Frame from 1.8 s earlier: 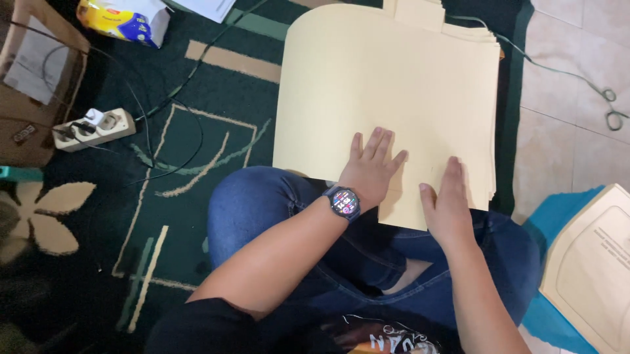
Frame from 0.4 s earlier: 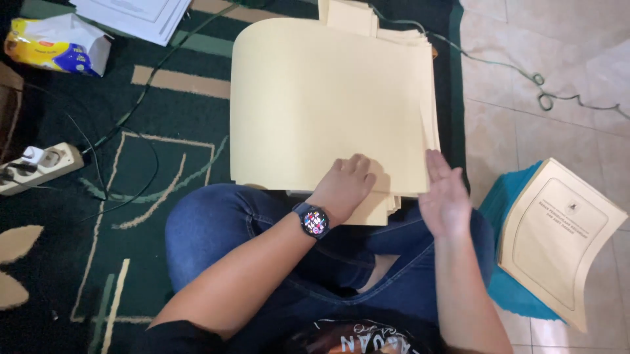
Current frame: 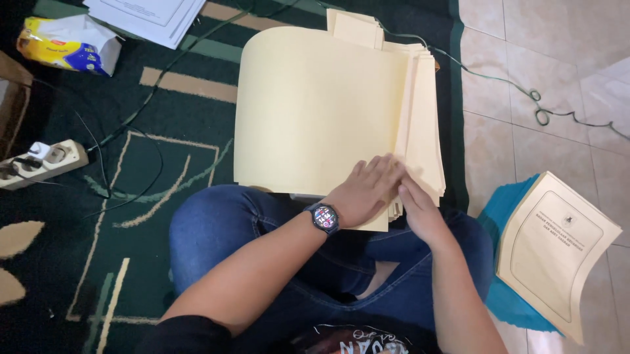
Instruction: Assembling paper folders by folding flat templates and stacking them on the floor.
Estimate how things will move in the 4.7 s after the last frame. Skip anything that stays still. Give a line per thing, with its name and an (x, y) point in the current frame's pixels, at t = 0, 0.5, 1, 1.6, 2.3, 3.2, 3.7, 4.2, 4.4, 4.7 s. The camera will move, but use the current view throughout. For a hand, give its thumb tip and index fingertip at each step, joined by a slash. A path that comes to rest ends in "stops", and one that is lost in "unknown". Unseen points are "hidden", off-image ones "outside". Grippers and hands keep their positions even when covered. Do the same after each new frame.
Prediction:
cream paper folder: (330, 113) (321, 110) (328, 109) (410, 139) (353, 143) (341, 142) (338, 143) (343, 140) (350, 129) (406, 132)
left hand: (383, 199)/(401, 164) (381, 200)/(391, 178) (377, 200)/(396, 180) (378, 209)/(412, 211) (284, 121)/(260, 91) (321, 133)/(314, 108) (326, 136)/(320, 111) (332, 214)/(339, 154) (315, 182)/(331, 167) (330, 163)/(358, 148)
right hand: (403, 187)/(397, 171) (397, 95)/(402, 75) (392, 144)/(398, 128) (464, 157)/(476, 135) (420, 149)/(427, 132) (383, 111)/(399, 96) (385, 106)/(401, 86) (401, 157)/(421, 140) (429, 149)/(438, 133) (501, 164)/(481, 139)

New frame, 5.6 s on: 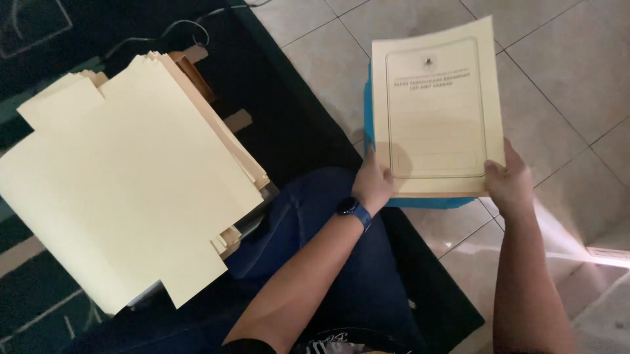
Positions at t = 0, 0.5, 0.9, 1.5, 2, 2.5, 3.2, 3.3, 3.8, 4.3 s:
cream paper folder: (436, 108) (429, 119) (417, 148) stops
cream paper folder: (133, 182) (133, 182) (133, 182) (114, 204) (119, 197) (138, 185) (133, 189) (121, 196) (117, 201) (131, 189)
left hand: (387, 172)/(371, 145) (392, 179)/(380, 160) (312, 208)/(317, 188) (188, 295)/(182, 265) (177, 245)/(175, 234) (167, 235)/(158, 206) (174, 257)/(176, 241) (165, 268)/(166, 252) (197, 251)/(180, 215) (206, 250)/(204, 217)
right hand: (494, 169)/(498, 138) (471, 164)/(483, 163) (439, 160)/(450, 143) (222, 251)/(211, 233) (198, 253)/(191, 224) (184, 239)/(180, 203) (253, 171)/(257, 150) (232, 195)/(224, 169) (208, 238)/(201, 211) (186, 155)/(182, 126)

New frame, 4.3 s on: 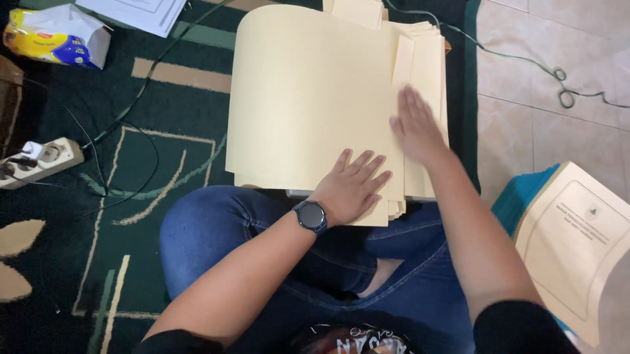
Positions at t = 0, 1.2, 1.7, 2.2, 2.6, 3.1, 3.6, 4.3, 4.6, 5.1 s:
cream paper folder: (320, 103) (318, 97) (356, 113) (404, 112) (377, 124) (380, 120) (351, 130) (349, 127) (342, 127) (372, 121)
left hand: (376, 197)/(388, 171) (369, 190)/(390, 172) (361, 236)/(384, 225) (276, 131)/(274, 114) (271, 128)/(272, 114) (278, 109)/(277, 90) (339, 154)/(329, 121) (333, 156)/(317, 119) (311, 189)/(330, 145) (319, 162)/(338, 148)
right hand: (395, 115)/(403, 92) (390, 97)/(400, 79) (462, 135)/(479, 105) (487, 140)/(503, 113) (488, 128)/(552, 128) (476, 120)/(485, 96) (373, 118)/(376, 99) (405, 138)/(427, 117) (403, 144)/(430, 125) (511, 160)/(507, 144)

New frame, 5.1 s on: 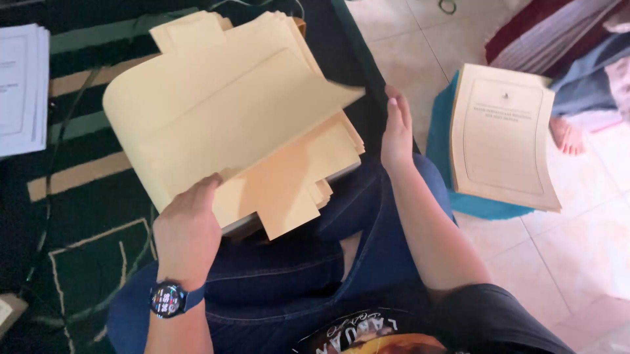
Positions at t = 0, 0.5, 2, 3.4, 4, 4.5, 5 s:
cream paper folder: (246, 133) (492, 107) (492, 155) stops
cream paper folder: (281, 177) (281, 177) (240, 154) (185, 149) (195, 141) (201, 142) (195, 147)
left hand: (207, 198)/(218, 176) (432, 168)/(434, 163) (326, 184)/(325, 181) (241, 173)/(240, 145) (278, 184)/(265, 151) (285, 182)/(290, 166) (282, 177)/(285, 153)
right hand: (394, 100)/(388, 86) (521, 152)/(527, 138) (463, 169)/(463, 151) (251, 205)/(251, 171) (286, 180)/(298, 146) (365, 137)/(356, 125) (318, 168)/(315, 152)

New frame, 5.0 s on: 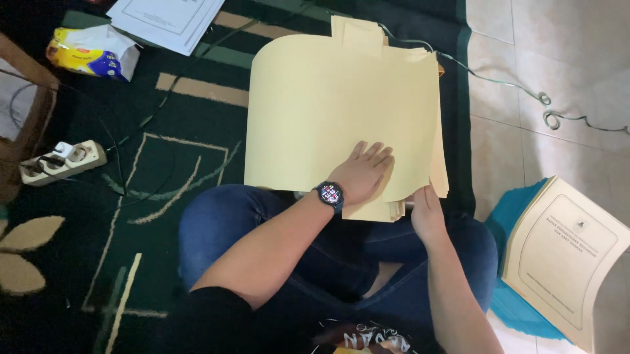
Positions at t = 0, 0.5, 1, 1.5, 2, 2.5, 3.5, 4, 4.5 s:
cream paper folder: (340, 116) (329, 119) (328, 116) (331, 119) (331, 126) (413, 168) (351, 149) (350, 147) (360, 136)
left hand: (381, 176)/(390, 158) (394, 200)/(400, 165) (393, 206)/(399, 170) (396, 207)/(399, 175) (393, 187)/(408, 170) (364, 185)/(387, 195) (334, 137)/(332, 116) (335, 146)/(329, 118) (326, 170)/(327, 163)
right hand: (420, 183)/(418, 171) (403, 192)/(404, 171) (404, 105)/(410, 86) (401, 134)/(408, 112) (467, 212)/(460, 191) (472, 179)/(482, 159) (339, 139)/(335, 115) (398, 150)/(415, 131) (446, 183)/(447, 158)

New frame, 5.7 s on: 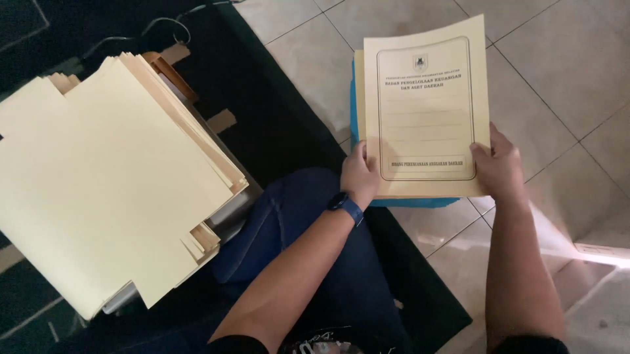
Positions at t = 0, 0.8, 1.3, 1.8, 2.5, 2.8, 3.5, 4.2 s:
cream paper folder: (425, 110) (422, 119) (376, 151) stops
cream paper folder: (108, 182) (108, 182) (108, 182) (166, 152) (173, 152) (171, 148) (171, 155) (153, 168)
left hand: (372, 161)/(368, 144) (381, 173)/(363, 140) (195, 204)/(198, 178) (170, 281)/(160, 258) (141, 231)/(127, 205) (143, 229)/(128, 204) (183, 238)/(177, 217) (165, 242)/(154, 211)
right hand: (479, 152)/(481, 123) (457, 156)/(474, 133) (304, 182)/(298, 160) (172, 215)/(177, 216) (159, 245)/(155, 210) (172, 225)/(176, 189) (212, 173)/(217, 156) (163, 238)/(177, 213)

